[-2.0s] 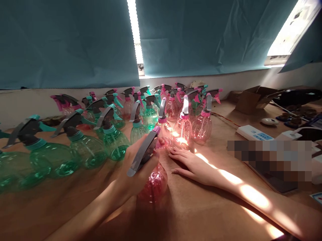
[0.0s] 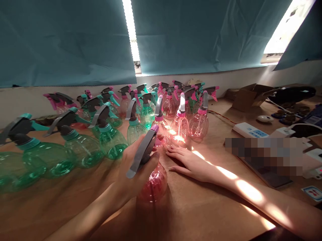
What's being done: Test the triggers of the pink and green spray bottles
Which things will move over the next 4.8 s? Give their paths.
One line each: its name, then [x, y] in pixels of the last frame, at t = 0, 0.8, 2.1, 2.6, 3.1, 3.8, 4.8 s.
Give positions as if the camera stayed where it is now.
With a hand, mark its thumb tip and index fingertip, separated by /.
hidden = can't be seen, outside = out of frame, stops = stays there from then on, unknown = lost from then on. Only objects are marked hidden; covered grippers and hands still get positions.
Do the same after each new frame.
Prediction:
pink spray bottle: [151, 173] [153, 172] hidden hidden [217, 122] stops
left hand: [154, 155]/[156, 156] [159, 151]/[158, 150] [212, 157]/[204, 145] [206, 161]/[200, 152] [169, 168]/[166, 160] outside outside
right hand: [170, 171]/[165, 153] [173, 186]/[165, 157] unknown

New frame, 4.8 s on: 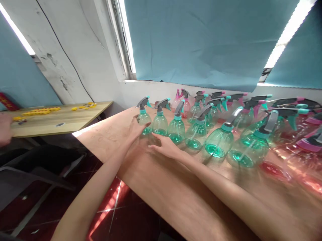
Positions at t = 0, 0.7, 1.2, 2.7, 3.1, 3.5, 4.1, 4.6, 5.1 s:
green spray bottle: [144, 119] [195, 157] [313, 206] outside outside outside outside outside outside
left hand: [144, 119]/[142, 116] [202, 176]/[186, 149] outside/[296, 180] [287, 219]/[282, 186] [288, 219]/[281, 187] [291, 219]/[289, 191] [288, 218]/[286, 189] [287, 218]/[285, 188] [285, 216]/[284, 189]
right hand: [149, 147]/[150, 133] [193, 167]/[199, 139] unknown

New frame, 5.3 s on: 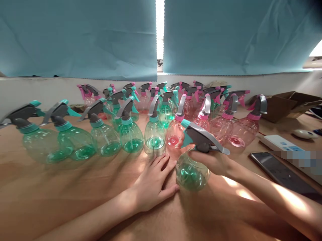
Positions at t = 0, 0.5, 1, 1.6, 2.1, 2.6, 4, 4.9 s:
right hand: [189, 152]/[183, 147] [185, 152]/[170, 132] [184, 149]/[170, 133] [182, 148]/[180, 149] [187, 151]/[184, 153] [187, 150]/[176, 137] [183, 150]/[170, 133] [186, 150]/[182, 143]

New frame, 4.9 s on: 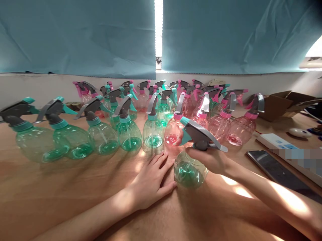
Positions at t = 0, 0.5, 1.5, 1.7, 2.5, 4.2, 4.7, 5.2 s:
green spray bottle: [192, 160] [191, 159] [191, 159] [191, 159] [192, 159] [140, 184] outside outside
green spray bottle: [34, 137] [34, 137] [34, 137] [34, 137] [34, 137] [34, 137] [34, 137] [31, 153]
left hand: [176, 185]/[175, 160] [177, 185]/[176, 160] [177, 185]/[177, 160] [176, 185]/[177, 160] [177, 184]/[176, 160] [152, 208]/[141, 163] [20, 214]/[4, 199] outside
right hand: [184, 148]/[180, 141] [181, 148]/[170, 127] [185, 147]/[170, 134] [186, 147]/[171, 135] [187, 148]/[175, 136] [125, 173]/[112, 147] outside outside/[22, 142]

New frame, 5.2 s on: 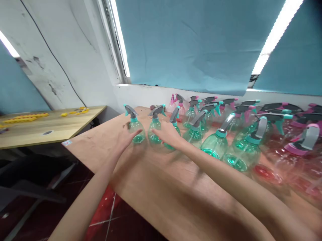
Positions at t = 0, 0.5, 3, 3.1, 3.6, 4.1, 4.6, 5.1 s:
green spray bottle: [135, 129] [140, 126] [142, 126] stops
green spray bottle: [155, 130] [156, 128] [269, 202] [287, 206] outside outside outside outside
left hand: [141, 129]/[132, 123] [145, 127]/[136, 122] outside/[266, 184] outside/[283, 188] outside/[293, 187] [295, 236]/[285, 193] [286, 231]/[278, 190] [295, 232]/[282, 194]
right hand: [152, 130]/[156, 123] [149, 125]/[152, 125] [275, 195]/[260, 163] [293, 191]/[278, 165] outside outside outside/[317, 162] outside/[312, 164]

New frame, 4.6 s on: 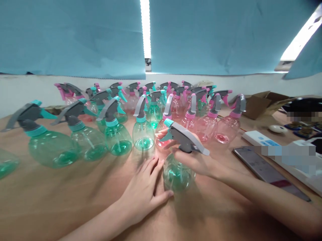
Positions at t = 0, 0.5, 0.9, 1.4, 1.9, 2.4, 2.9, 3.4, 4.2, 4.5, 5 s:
right hand: [173, 152]/[158, 135] [173, 152]/[158, 138] [171, 152]/[159, 136] [174, 154]/[163, 141] [176, 155]/[167, 146] [178, 155]/[177, 149] [175, 154]/[157, 141] [171, 153]/[155, 135] [171, 153]/[151, 135] [172, 153]/[152, 135] [173, 153]/[160, 143]

